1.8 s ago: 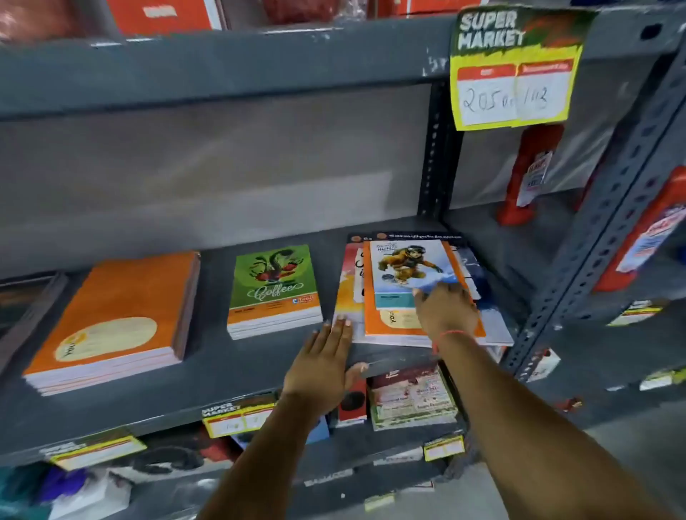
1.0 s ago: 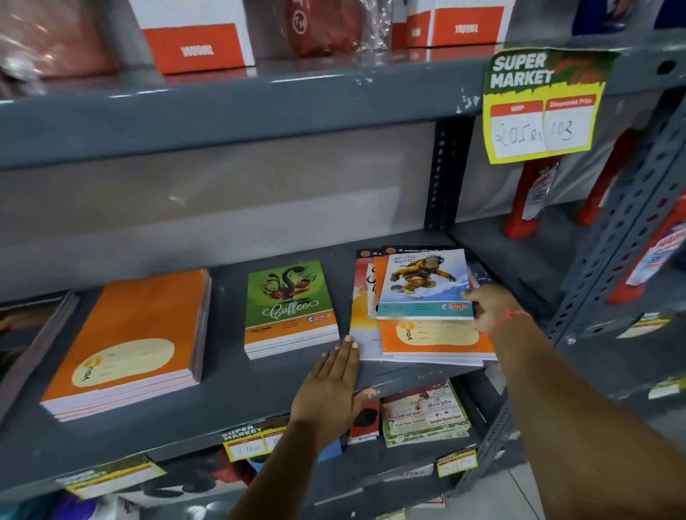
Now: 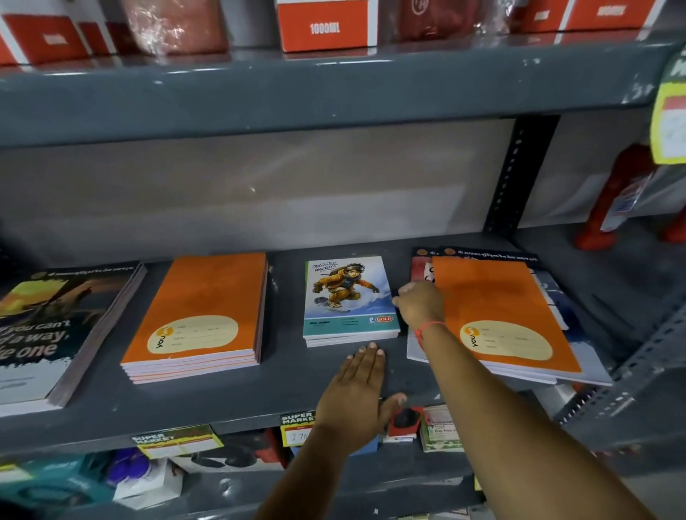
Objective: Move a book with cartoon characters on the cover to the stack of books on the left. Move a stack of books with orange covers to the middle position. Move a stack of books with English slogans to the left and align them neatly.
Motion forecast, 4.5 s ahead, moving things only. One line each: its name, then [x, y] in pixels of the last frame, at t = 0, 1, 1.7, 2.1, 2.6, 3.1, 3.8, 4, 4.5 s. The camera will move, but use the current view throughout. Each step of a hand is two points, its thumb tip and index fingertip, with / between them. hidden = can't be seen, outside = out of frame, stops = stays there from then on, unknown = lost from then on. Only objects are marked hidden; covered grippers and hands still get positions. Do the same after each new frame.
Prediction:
orange notebook: [501, 311] [514, 312] [212, 294] [185, 311] [195, 317] stops
"Present is a gift" notebook: [563, 316] [563, 316] [563, 316] [563, 316] [563, 316] [514, 311] [517, 300] [488, 285] [221, 272]
left hand: [403, 378]/[380, 368] [449, 334]/[458, 327] [162, 336]/[159, 328] [113, 346]/[122, 354] [217, 293]/[224, 295] [468, 342]/[459, 345] [458, 321]/[460, 315] [429, 314]/[430, 308] [132, 321]/[134, 316]
right hand: [399, 295]/[396, 301] [533, 336]/[542, 339] [263, 304]/[270, 300] [233, 325]/[241, 329] [333, 275]/[333, 276] [541, 332]/[550, 339] [576, 329]/[577, 330] [543, 314]/[544, 314] [263, 283]/[266, 274]

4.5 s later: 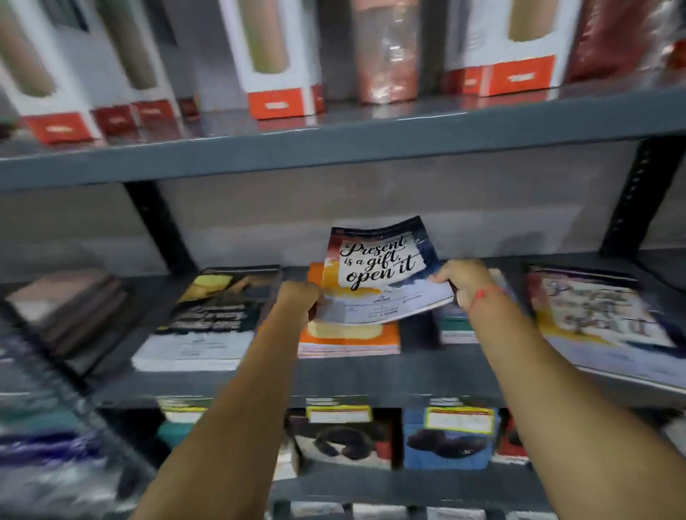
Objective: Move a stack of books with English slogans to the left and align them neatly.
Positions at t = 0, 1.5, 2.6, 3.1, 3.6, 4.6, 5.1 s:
"Present is a gift" notebook: [378, 270] [236, 301] [236, 301] [236, 301] [236, 301] hidden hidden
"Present is a gift" notebook: [606, 322] [606, 322] [648, 323] [547, 280] [277, 283] [202, 316] [197, 317]
stack of slogan notebooks: [209, 318] [209, 318] [209, 318] [209, 318] [209, 318] [252, 374] [238, 376]
left hand: [318, 303]/[323, 298] [410, 283]/[410, 285] [571, 313]/[562, 316] [473, 289]/[478, 290] [221, 299]/[215, 292] [141, 325]/[160, 328] [123, 334]/[151, 331]
right hand: [425, 279]/[434, 269] [486, 276]/[479, 283] outside [605, 304]/[621, 297] [323, 293]/[322, 286] [235, 309]/[255, 310] [235, 322]/[259, 315]

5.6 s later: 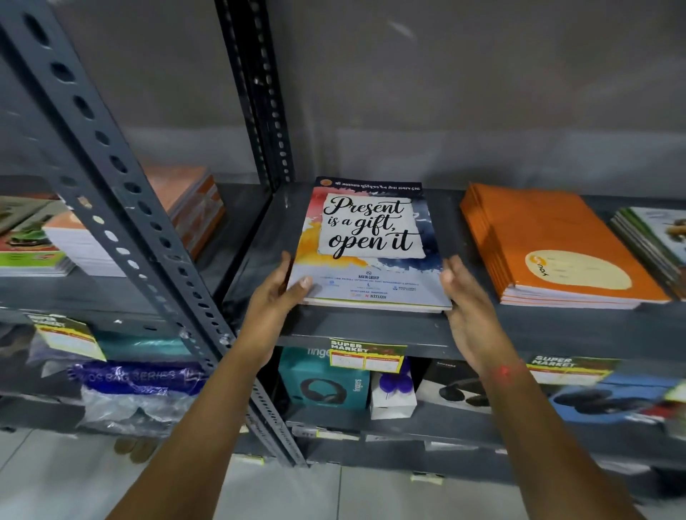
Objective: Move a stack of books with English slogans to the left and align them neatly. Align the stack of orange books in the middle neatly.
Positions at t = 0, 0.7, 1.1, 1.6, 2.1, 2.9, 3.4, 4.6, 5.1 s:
stack of slogan notebooks: [370, 307] [369, 301] [368, 299] [367, 297] [366, 297] [341, 298] stops
left hand: [312, 278]/[292, 252] [312, 302]/[295, 257] [313, 294]/[296, 259] [310, 288]/[295, 260] [308, 289]/[292, 260] [552, 301]/[504, 249] [552, 286]/[506, 252] [530, 285]/[498, 259] [522, 282]/[498, 261]
right hand: [428, 269]/[446, 251] [414, 307]/[437, 261] [417, 301]/[437, 264] [416, 298]/[435, 265] [420, 296]/[436, 265] [652, 297]/[679, 272] [633, 296]/[629, 256] [631, 290]/[637, 256] [634, 291]/[642, 260]

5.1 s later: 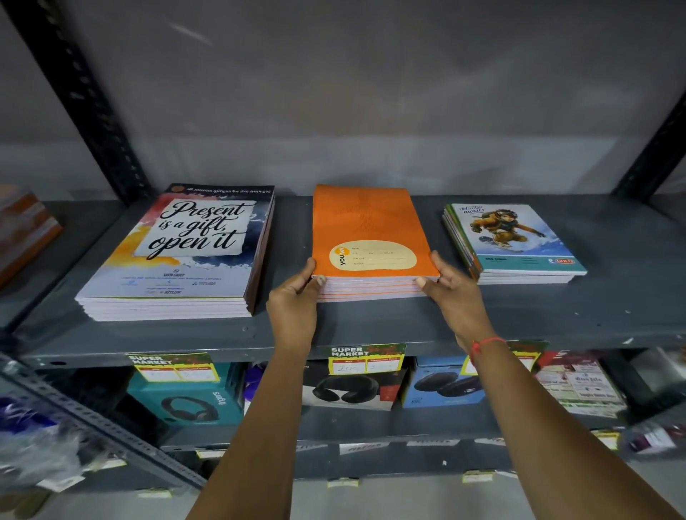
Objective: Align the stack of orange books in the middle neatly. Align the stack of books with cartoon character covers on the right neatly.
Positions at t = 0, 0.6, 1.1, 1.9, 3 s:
cartoon character notebook: [511, 237] [511, 237] [511, 237] [489, 238] [489, 234]
left hand: [320, 279]/[307, 261] [322, 278]/[307, 261] [498, 256]/[465, 234] [500, 273]/[470, 250] [493, 267]/[469, 251]
right hand: [416, 279]/[433, 251] [417, 281]/[433, 254] [591, 262]/[614, 239] [561, 274]/[560, 243] [560, 270]/[561, 243]

